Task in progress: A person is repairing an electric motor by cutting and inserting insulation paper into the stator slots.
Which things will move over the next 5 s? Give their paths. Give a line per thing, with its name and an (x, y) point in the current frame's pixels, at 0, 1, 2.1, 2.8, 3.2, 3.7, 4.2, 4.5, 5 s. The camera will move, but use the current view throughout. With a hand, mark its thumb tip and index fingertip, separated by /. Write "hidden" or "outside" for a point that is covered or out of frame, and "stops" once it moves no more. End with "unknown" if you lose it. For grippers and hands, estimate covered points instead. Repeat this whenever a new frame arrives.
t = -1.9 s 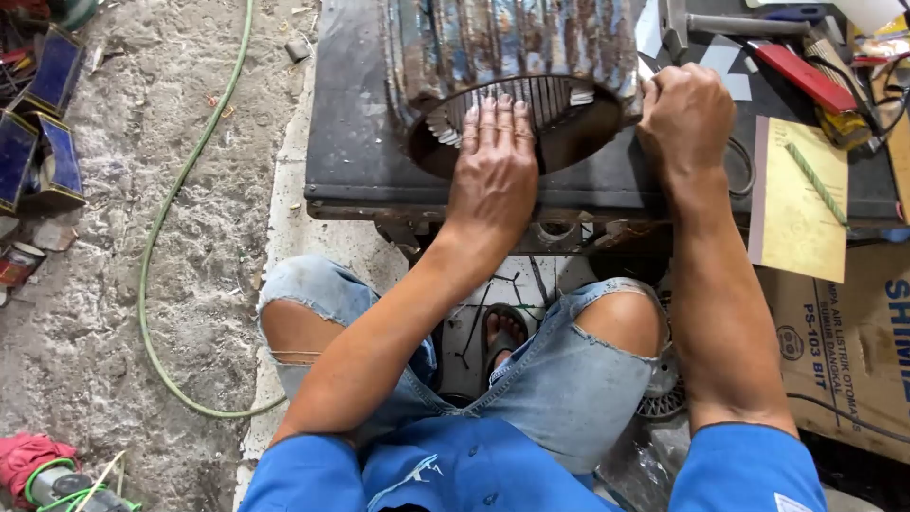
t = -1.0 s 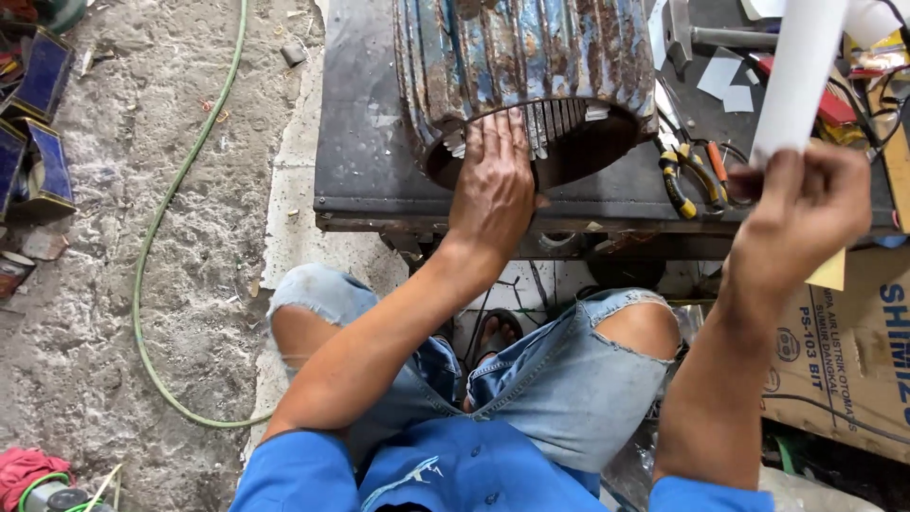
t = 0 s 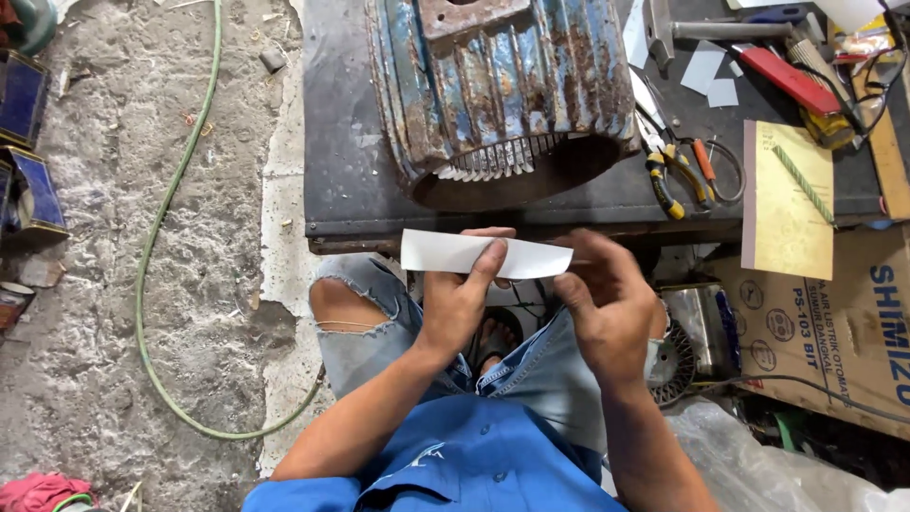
white insulation paper strip: (483, 255) (518, 253) (515, 257) (507, 259) (510, 264) (509, 264) (515, 268) (517, 289) (522, 290)
left hand: (500, 245)/(508, 229) (510, 243)/(523, 229) (513, 236)/(522, 236) (517, 237)/(518, 231) (519, 239)/(522, 237) (518, 244)/(519, 235) (522, 242)/(527, 238) (531, 256)/(531, 239) (525, 248)/(530, 240)
right hand: (555, 274)/(577, 239) (538, 239)/(536, 228) (530, 257)/(527, 248) (526, 254)/(523, 240) (527, 257)/(527, 248) (523, 267)/(527, 243) (535, 252)/(534, 243) (542, 246)/(543, 239) (542, 248)/(543, 239)

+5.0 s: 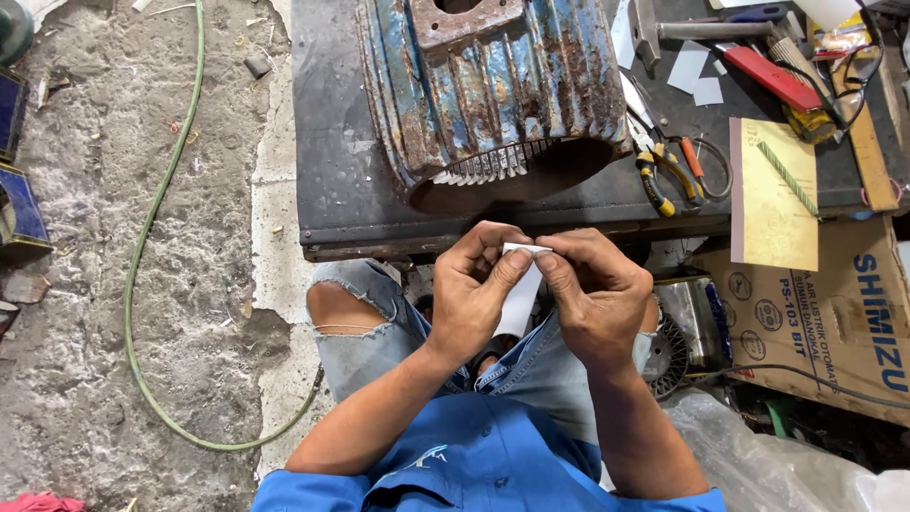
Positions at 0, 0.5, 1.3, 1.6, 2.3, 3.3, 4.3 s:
white insulation paper strip: (520, 293) (519, 294) (517, 299) (516, 307) (499, 250) (522, 260) (511, 261)
left hand: (522, 252)/(526, 243) (524, 249)/(526, 242) (530, 265)/(529, 258) (519, 287)/(526, 284) (471, 243)/(429, 208) (518, 248)/(531, 243) (517, 240)/(525, 236)
right hand: (539, 250)/(539, 242) (531, 253)/(535, 242) (536, 262)/(540, 261) (528, 288)/(538, 284) (559, 241)/(567, 233) (533, 250)/(533, 249) (529, 252)/(524, 245)

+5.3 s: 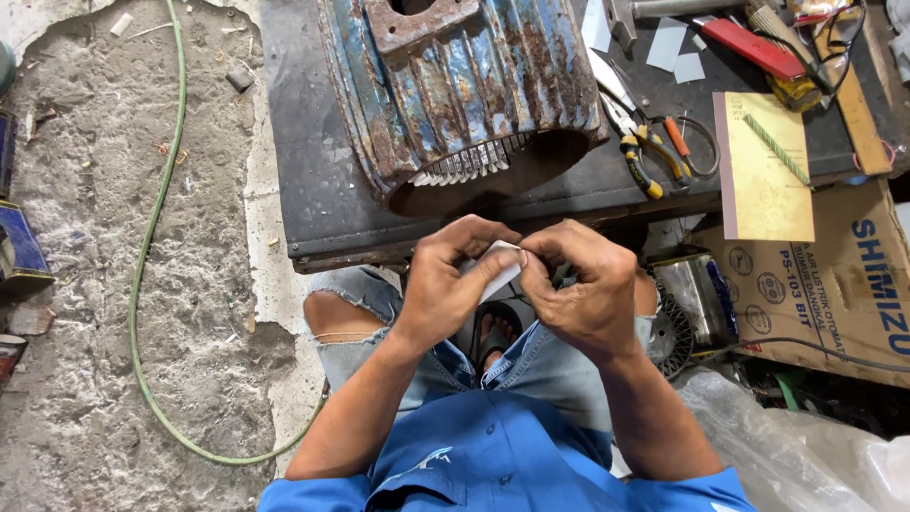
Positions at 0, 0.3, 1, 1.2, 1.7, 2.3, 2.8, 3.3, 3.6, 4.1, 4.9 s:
white insulation paper strip: (499, 273) (494, 275) (500, 273) (503, 270) (506, 282) (505, 303) (513, 260) (417, 263) (408, 247) (402, 252) (407, 258)
yellow and black long-nose pliers: (640, 146) (640, 146) (640, 146) (640, 146) (640, 146) (640, 146) (640, 146) (640, 146) (633, 140) (658, 124) (560, 247)
left hand: (523, 251)/(525, 236) (510, 236)/(509, 224) (507, 234)/(510, 232) (510, 235)/(513, 233) (503, 241)/(509, 241) (511, 283)/(516, 277) (531, 294)/(527, 218) (493, 240)/(504, 231) (485, 241)/(486, 211) (480, 246)/(485, 231) (495, 250)/(499, 238)
right hand: (522, 246)/(515, 254) (527, 235)/(519, 231) (521, 244)/(521, 232) (523, 240)/(520, 231) (518, 247)/(519, 242) (523, 277)/(522, 283) (600, 223)/(596, 218) (542, 232)/(545, 240) (618, 166)/(654, 134) (677, 140)/(671, 120) (585, 231)/(566, 206)

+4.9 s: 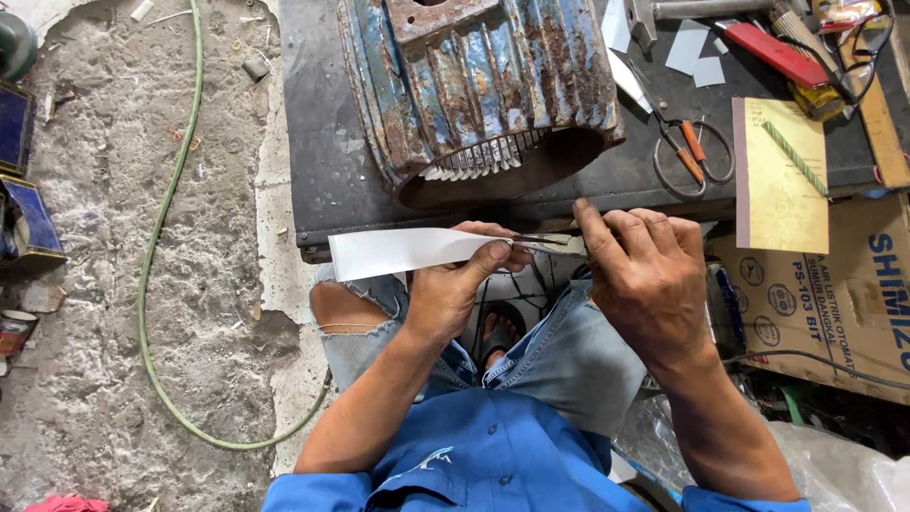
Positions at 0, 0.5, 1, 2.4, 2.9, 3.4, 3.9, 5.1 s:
white insulation paper strip: (417, 250) (411, 266) (420, 239) (419, 243) (425, 228) (429, 213) (428, 251) (554, 256)
yellow and black long-nose pliers: (572, 246) (560, 257) (563, 249) (553, 259) (549, 261) (541, 254) (532, 272) (667, 249)
left hand: (505, 246)/(509, 235) (514, 255)/(511, 247) (516, 248)/(519, 237) (513, 260)/(524, 248) (513, 254)/(512, 271) (502, 230)/(513, 236) (499, 243)/(515, 262) (541, 348)/(546, 241)
right hand: (598, 231)/(579, 205) (583, 252)/(568, 240) (594, 249)/(576, 235) (583, 263)/(562, 242) (574, 266)/(555, 255) (554, 272)/(545, 245) (514, 267)/(513, 258) (591, 249)/(623, 225)

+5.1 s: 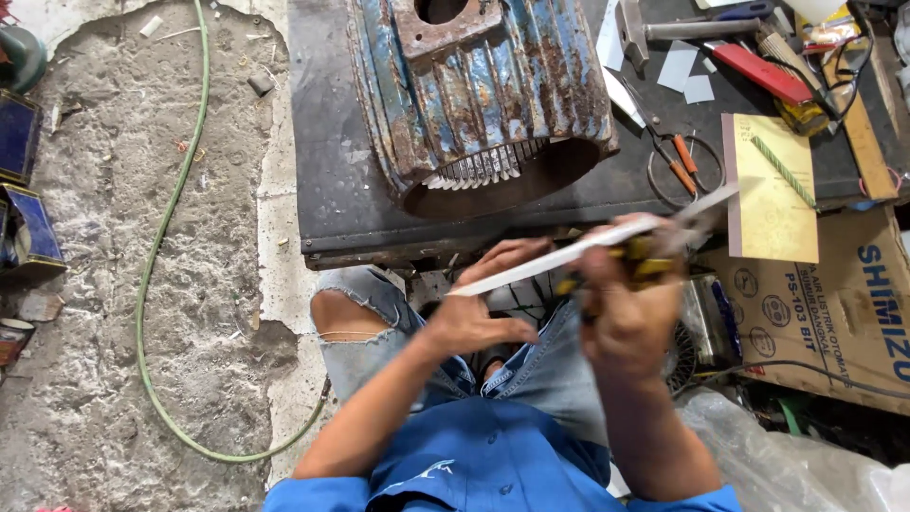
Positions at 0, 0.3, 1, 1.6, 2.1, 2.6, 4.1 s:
white insulation paper strip: (552, 259) (460, 250) (443, 250) (409, 243) (408, 249) (420, 239) (426, 231)
yellow and black long-nose pliers: (657, 247) (602, 245) (594, 244) (558, 256) (552, 259) (554, 257) (546, 263)
left hand: (540, 348)/(543, 245) (503, 240)/(496, 236) (520, 256)/(526, 251) (504, 254)/(506, 246) (511, 257)/(511, 247) (508, 260)/(513, 247) (516, 252)/(513, 265)
right hand: (586, 251)/(617, 229) (538, 259)/(571, 220) (530, 261)/(554, 232) (571, 252)/(555, 224) (585, 261)/(568, 249) (586, 263)/(568, 248) (574, 269)/(557, 256)

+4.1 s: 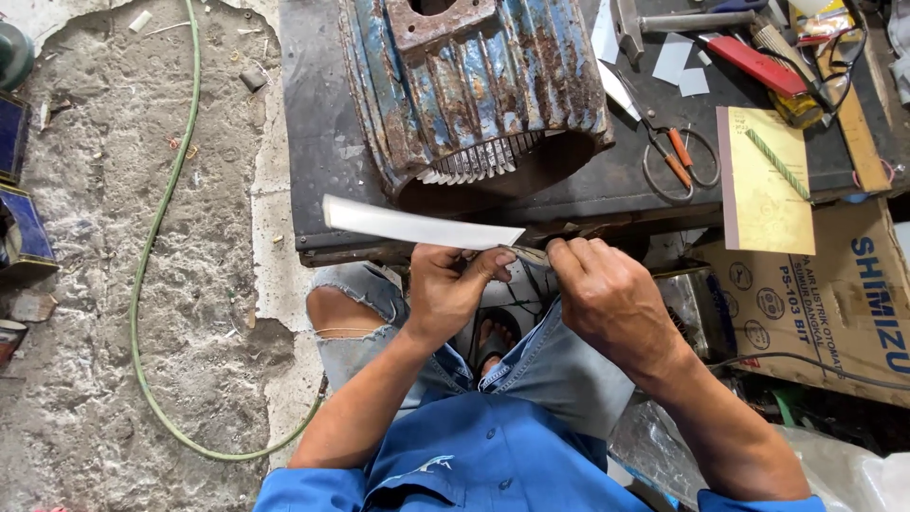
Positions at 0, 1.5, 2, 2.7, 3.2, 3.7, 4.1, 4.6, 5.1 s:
white insulation paper strip: (421, 229) (393, 263) (422, 233) (489, 282) (510, 275) (475, 286) (450, 293) (483, 242) (518, 260)
yellow and black long-nose pliers: (542, 259) (655, 154) (660, 128) stops
left hand: (512, 248)/(509, 261) (452, 244)/(481, 260) (484, 259)/(495, 296) (526, 319)/(522, 311) (514, 290)/(520, 289) (513, 306)/(532, 302) (449, 319)/(459, 331) (469, 255)/(453, 238) (529, 265)/(531, 239)
right hand: (570, 265)/(553, 252) (623, 173)/(650, 171) (531, 292)/(504, 284) (528, 304)/(521, 317) (523, 283)/(516, 281) (530, 284)/(531, 292) (560, 234)/(559, 243) (544, 264)/(544, 269) (534, 257)/(533, 256)

